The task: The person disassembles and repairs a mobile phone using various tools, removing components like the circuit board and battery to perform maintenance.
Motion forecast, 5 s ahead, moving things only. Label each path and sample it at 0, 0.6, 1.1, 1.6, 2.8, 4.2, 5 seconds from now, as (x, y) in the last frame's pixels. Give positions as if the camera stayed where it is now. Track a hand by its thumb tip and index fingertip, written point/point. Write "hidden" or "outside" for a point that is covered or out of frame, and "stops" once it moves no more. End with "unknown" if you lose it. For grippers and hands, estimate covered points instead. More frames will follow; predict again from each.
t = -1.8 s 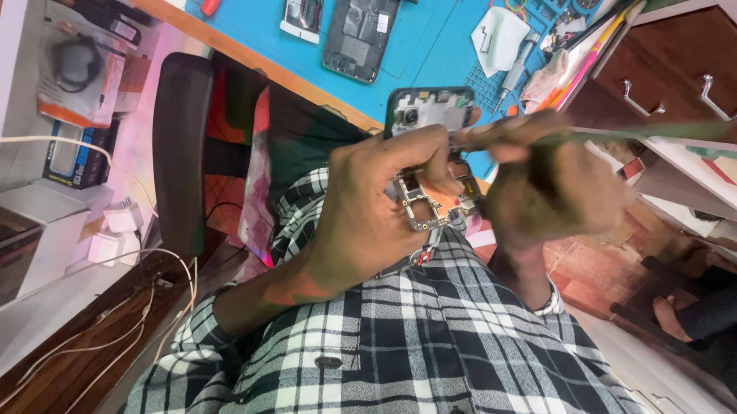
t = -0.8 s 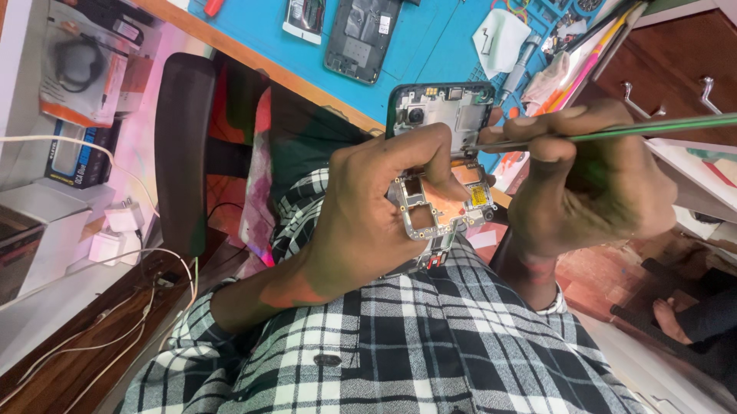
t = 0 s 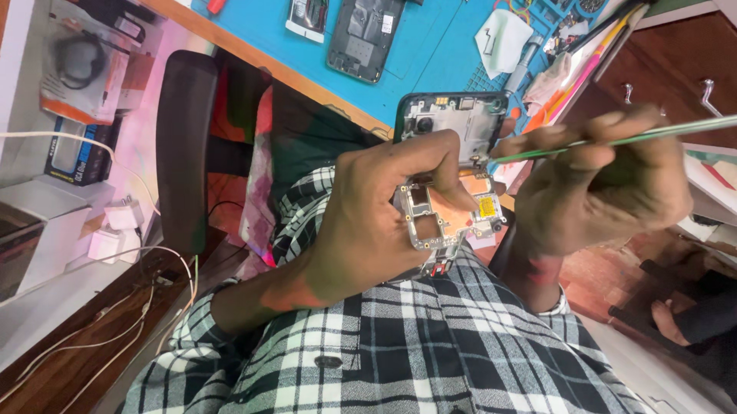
opened phone chassis: (444, 175) (444, 178) (442, 179) (441, 177) (439, 157) (444, 212) (438, 222)
phone circuit board: (451, 209) (451, 213) (451, 212) (451, 210) (463, 184) (467, 216) hidden
metal tweezers: (610, 141) (612, 147) (609, 149) (606, 156) (529, 131) (512, 156) (513, 201)
left hand: (469, 216)/(433, 196) (465, 215)/(431, 206) (463, 214)/(434, 203) (457, 209)/(431, 201) (455, 209)/(476, 171) (495, 249)/(469, 87) (486, 226)/(502, 122)
right hand: (594, 140)/(594, 120) (616, 148)/(621, 124) (602, 148)/(612, 128) (574, 149)/(584, 137) (460, 218)/(514, 111) (533, 162)/(523, 153) (505, 205)/(505, 175)

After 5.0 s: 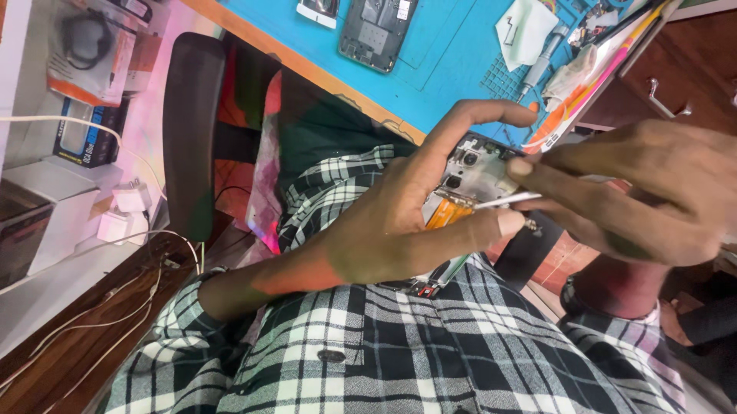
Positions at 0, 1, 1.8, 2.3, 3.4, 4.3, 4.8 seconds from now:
opened phone chassis: (451, 216) (427, 219) (426, 218) (427, 222) (423, 230) (423, 228) (396, 252)
phone circuit board: hidden hidden hidden hidden (487, 189) (482, 192) (470, 219)
metal tweezers: (530, 197) (500, 141) (494, 165) (542, 173) hidden (543, 154) (551, 176)
left hand: (503, 223)/(524, 112) (479, 235)/(501, 110) (470, 233)/(498, 111) (476, 240)/(507, 111) (519, 226)/(524, 128) (487, 216)/(473, 137) (476, 239)/(494, 151)
right hand: (520, 200)/(523, 169) (532, 144)/(523, 132) (491, 160)/(502, 153) (495, 182)/(479, 153) (535, 197)/(507, 159) (534, 190)/(513, 166) (546, 187)/(522, 168)

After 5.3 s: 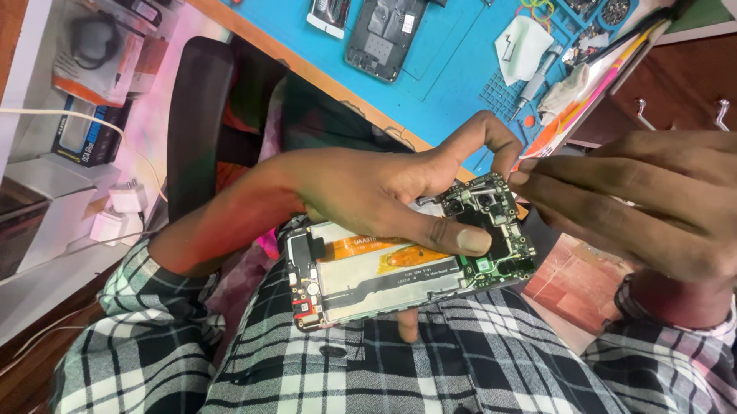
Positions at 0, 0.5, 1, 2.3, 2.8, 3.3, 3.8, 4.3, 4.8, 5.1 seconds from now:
opened phone chassis: (405, 253) (400, 252) (395, 251) (397, 250) (394, 250) (392, 248) (393, 248) (427, 159) (426, 173) (429, 177)
phone circuit board: (487, 231) (486, 233) (478, 237) (475, 233) (471, 233) (468, 234) (469, 234) (467, 111) (449, 125) (447, 133)
metal tweezers: hidden hidden hidden (524, 190) (523, 187) (517, 193) (518, 198) (521, 153) (524, 115) (512, 124)
left hand: (490, 255)/(509, 183) (488, 253)/(510, 183) (470, 253)/(499, 184) (473, 259)/(505, 188) (472, 254)/(497, 189) (469, 253)/(497, 188) (485, 262)/(508, 193) (482, 136)/(495, 69) (468, 133)/(472, 95) (462, 135)/(472, 98)
right hand: (539, 187)/(529, 167) (532, 192)/(524, 173) (535, 200)/(528, 187) (535, 187)/(546, 171) (543, 177)/(544, 163) (543, 201)/(542, 175) (542, 204)/(548, 187) (565, 118)/(552, 110) (493, 120)/(489, 115) (486, 125)/(480, 117)

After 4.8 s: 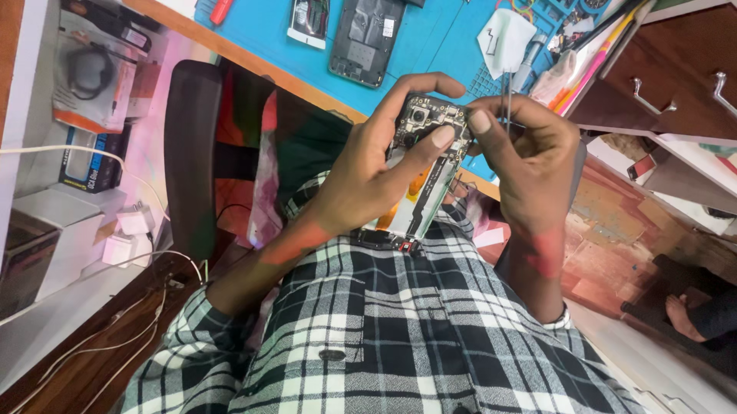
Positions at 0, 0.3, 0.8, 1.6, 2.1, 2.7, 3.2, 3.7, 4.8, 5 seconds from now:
opened phone chassis: (415, 175) (418, 179) (426, 186) (423, 190) (423, 189) (424, 186) (420, 187) (420, 186) (412, 183) (401, 182)
phone circuit board: (433, 127) (431, 134) (448, 143) (444, 148) (446, 146) (447, 144) (440, 144) (441, 143) (424, 137) (411, 135)
metal tweezers: (508, 109) (498, 120) (496, 137) (495, 146) (496, 148) (497, 144) (498, 134) (497, 134) (488, 147) (474, 135)
left hand: (448, 134)/(451, 96) (442, 137)/(452, 98) (411, 145)/(424, 111) (409, 152)/(416, 121) (412, 142)/(421, 122) (416, 134)/(420, 118) (416, 137)/(419, 119) (413, 156)/(418, 122) (456, 143)/(446, 109) (451, 126)/(439, 118)
right hand: (477, 117)/(474, 112) (470, 122)/(464, 115) (462, 138)/(461, 131) (446, 152)/(455, 138) (448, 152)/(456, 137) (447, 153)/(455, 138) (466, 133)/(459, 137) (462, 128)/(459, 132) (458, 143)/(448, 145) (451, 137)/(435, 141)

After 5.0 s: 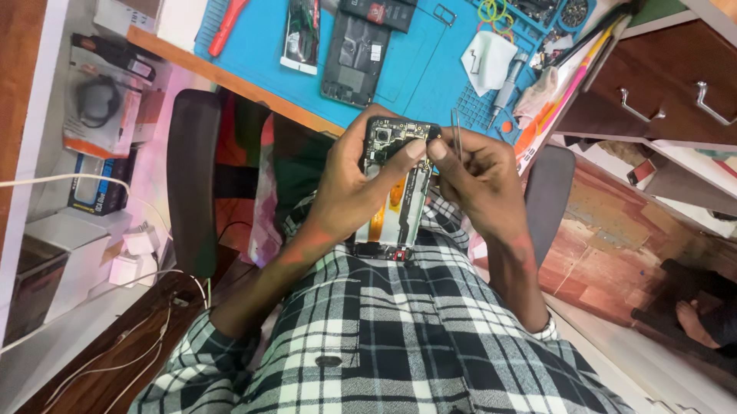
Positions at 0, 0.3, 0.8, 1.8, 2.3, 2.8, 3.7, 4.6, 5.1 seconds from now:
opened phone chassis: (393, 189) (394, 183) (402, 176) (365, 134) (370, 144) (383, 140) (303, 121) (308, 110) (309, 108)
phone circuit board: (401, 143) (403, 138) (407, 146) (358, 81) (362, 89) (376, 84) (279, 68) (291, 60) (292, 58)
metal tweezers: (457, 140) (483, 133) (484, 134) (475, 108) (438, 127) stops
silver precision screwdriver: (508, 87) (508, 87) (508, 87) (508, 87) (508, 87) (538, 85) (498, 51) (437, 32) (469, 45)
left hand: (435, 133)/(425, 126) (425, 140)/(419, 129) (430, 147)/(423, 125) (384, 84)/(373, 69) (386, 90)/(374, 77) (401, 85)/(387, 75) (307, 58)/(295, 50) (315, 54)/(304, 47) (316, 53)/(305, 45)
right hand: (440, 143)/(425, 148) (460, 139)/(433, 133) (452, 133)/(437, 133) (472, 120)/(474, 99) (499, 96)/(515, 88) (530, 93)/(541, 91) (481, 60)/(512, 28) (413, 60)/(442, 41) (424, 60)/(462, 53)

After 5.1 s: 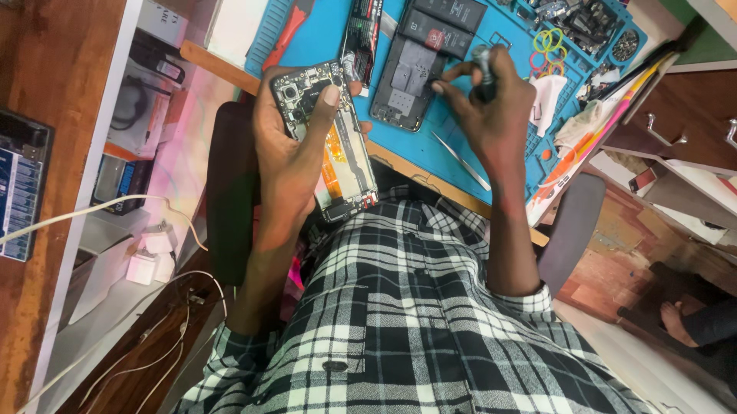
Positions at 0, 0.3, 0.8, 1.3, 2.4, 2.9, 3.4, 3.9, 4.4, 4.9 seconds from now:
opened phone chassis: (326, 140) (326, 140) (327, 143) (336, 148) (373, 155) (398, 163) (398, 165) (396, 165) (395, 165) (395, 175)
phone circuit board: (311, 92) (312, 93) (313, 95) (324, 100) (366, 104) (394, 111) (394, 113) (391, 113) (390, 113) (392, 123)
silver precision screwdriver: (486, 71) (472, 114) (495, 78) (478, 74) (495, 86) (509, 102) (509, 101) (507, 103) (509, 103) (501, 111)
left hand: (336, 89)/(324, 77) (335, 87)/(323, 76) (336, 91)/(325, 80) (349, 98)/(337, 87) (382, 104)/(373, 91) (419, 114)/(404, 103) (419, 117)/(406, 101) (417, 118)/(402, 101) (415, 117)/(401, 100) (418, 121)/(407, 110)
right hand: (439, 83)/(479, 79) (423, 114)/(460, 122) (474, 82)/(481, 69) (455, 62)/(508, 34) (507, 81)/(538, 42) (507, 98)/(577, 58) (503, 98)/(574, 57) (498, 104)/(573, 60) (494, 102)/(579, 62) (491, 108)/(561, 69)

